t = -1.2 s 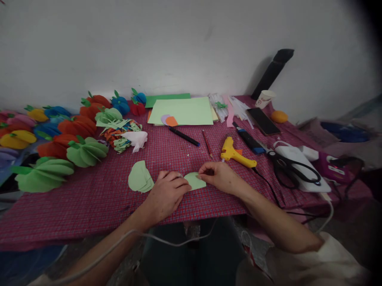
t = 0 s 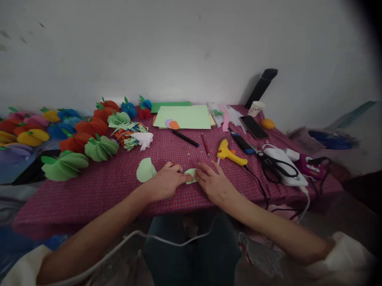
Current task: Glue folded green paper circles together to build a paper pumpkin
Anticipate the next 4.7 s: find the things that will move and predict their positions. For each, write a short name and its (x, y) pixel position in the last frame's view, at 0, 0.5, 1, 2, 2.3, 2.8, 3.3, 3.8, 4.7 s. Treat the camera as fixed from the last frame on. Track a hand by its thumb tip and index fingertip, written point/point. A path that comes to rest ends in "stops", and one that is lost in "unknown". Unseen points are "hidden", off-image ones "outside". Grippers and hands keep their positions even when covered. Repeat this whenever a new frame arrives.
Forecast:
red pencil: (205, 145) (205, 145) (204, 143) (197, 177) (205, 177) (197, 176) (216, 179) (197, 176) (182, 159)
left hand: (178, 182)/(193, 179) (178, 184)/(193, 183) (189, 179)/(194, 178) (180, 178)/(186, 184) (180, 179)/(190, 183) (180, 180)/(190, 184) (180, 178)/(192, 182) (173, 162)/(186, 160) (190, 191)/(194, 180)
right hand: (202, 182)/(193, 177) (205, 186)/(195, 182) (201, 144)/(203, 139) (201, 182)/(198, 178) (209, 184)/(207, 182) (202, 181)/(201, 179) (215, 180)/(215, 181) (199, 183)/(199, 181) (194, 165)/(188, 163)

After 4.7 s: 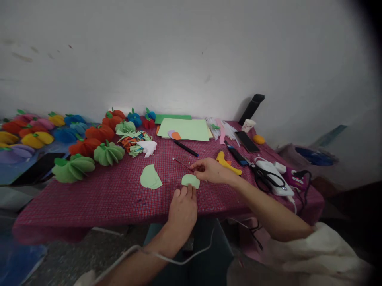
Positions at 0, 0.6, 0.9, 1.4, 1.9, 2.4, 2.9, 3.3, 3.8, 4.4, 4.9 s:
red pencil: (185, 166) (183, 138) (188, 179) (186, 191) (182, 189) (180, 181) (182, 189) (178, 183) (187, 181) (181, 161) (198, 181)
left hand: (191, 197)/(194, 186) (196, 201)/(197, 187) (198, 204)/(198, 187) (198, 204)/(198, 188) (198, 203)/(198, 187) (199, 202)/(198, 187) (201, 204)/(199, 187) (201, 204)/(198, 187) (201, 203)/(198, 186) (201, 198)/(198, 188) (179, 184)/(186, 179)
right hand: (196, 172)/(190, 170) (190, 142)/(185, 141) (191, 172)/(189, 175) (189, 181)/(189, 184) (186, 181)/(188, 183) (184, 177)/(185, 178) (187, 183)/(188, 183) (182, 176)/(183, 177) (190, 175)/(191, 177) (187, 161)/(184, 161) (201, 175)/(200, 176)

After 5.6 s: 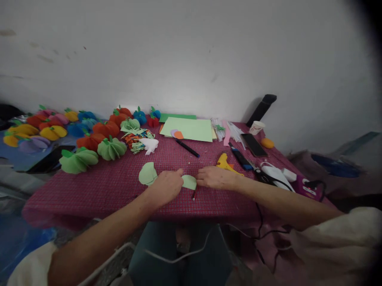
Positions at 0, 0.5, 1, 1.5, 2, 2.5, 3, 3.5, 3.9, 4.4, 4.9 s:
folded light green paper circle: (189, 182) (189, 182) (189, 182) (189, 182) (189, 184) (190, 175) (187, 161) (187, 161) (187, 161) (185, 164) (186, 167)
red pencil: (196, 190) (235, 135) (192, 158) stops
left hand: (180, 183)/(178, 188) (171, 171)/(173, 173) (171, 173)/(172, 174) (185, 183)/(182, 165) (184, 186)/(181, 166) (185, 174)/(179, 179) (185, 163)/(182, 167) (186, 164)/(187, 166) (187, 165)/(186, 169) (186, 161)/(184, 166) (186, 160)/(185, 166)
right hand: (199, 184)/(201, 186) (236, 148)/(231, 144) (198, 160)/(196, 160) (193, 172)/(189, 171) (187, 177)/(189, 180) (188, 173)/(188, 173) (188, 163)/(188, 163) (187, 165)/(187, 168) (188, 167)/(189, 171) (189, 162)/(193, 169) (189, 161)/(190, 165)

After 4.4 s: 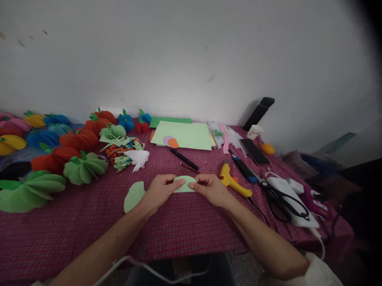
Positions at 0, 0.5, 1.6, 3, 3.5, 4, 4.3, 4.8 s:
folded light green paper circle: (184, 184) (186, 189) (185, 192) (185, 181) (187, 185) (184, 195) (185, 196) (182, 190)
left hand: (186, 182)/(183, 187) (186, 182)/(185, 188) (185, 184)/(184, 190) (187, 189)/(189, 192) (184, 183)/(177, 192) (185, 185)/(185, 189) (185, 185)/(185, 189) (183, 182)/(183, 186)

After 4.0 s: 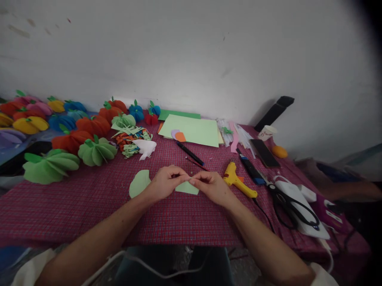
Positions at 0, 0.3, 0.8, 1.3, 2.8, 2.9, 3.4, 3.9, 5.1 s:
folded light green paper circle: (187, 187) (188, 187) (185, 182) (192, 172) (193, 174) (191, 176) (188, 186) (188, 190) (193, 204)
left hand: (189, 177)/(189, 181) (189, 177)/(189, 182) (187, 174)/(187, 178) (189, 177)/(184, 184) (189, 179)/(182, 187) (188, 176)/(178, 185) (190, 178)/(187, 185) (190, 180)/(189, 186) (198, 250)/(196, 210)
right hand: (191, 180)/(192, 186) (192, 180)/(193, 187) (191, 183)/(197, 191) (195, 178)/(195, 187) (195, 180)/(195, 189) (195, 181)/(196, 190) (193, 180)/(195, 188) (192, 182)/(194, 187) (203, 228)/(195, 207)

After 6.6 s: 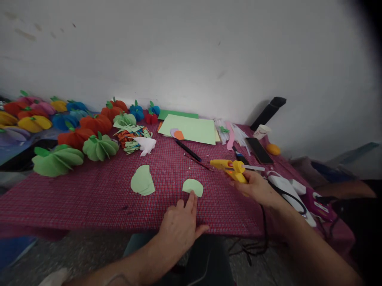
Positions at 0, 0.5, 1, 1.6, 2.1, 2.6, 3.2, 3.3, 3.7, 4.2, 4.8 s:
yellow hot glue gun: (234, 168) (214, 175) (213, 176) (211, 181) (210, 180) (211, 180) (209, 181) (208, 181) (210, 180) (210, 178) (209, 177)
left hand: (205, 226)/(197, 198) (210, 226)/(198, 198) (215, 237)/(198, 198) stops
right hand: (230, 182)/(227, 177) (215, 189)/(209, 187) (212, 190)/(210, 191) (210, 194)/(213, 198) (209, 193)/(212, 197) (211, 193)/(213, 196) (209, 194)/(212, 200) (208, 193)/(210, 197) (210, 193)/(214, 199) (209, 190)/(211, 194) (207, 187)/(206, 189)

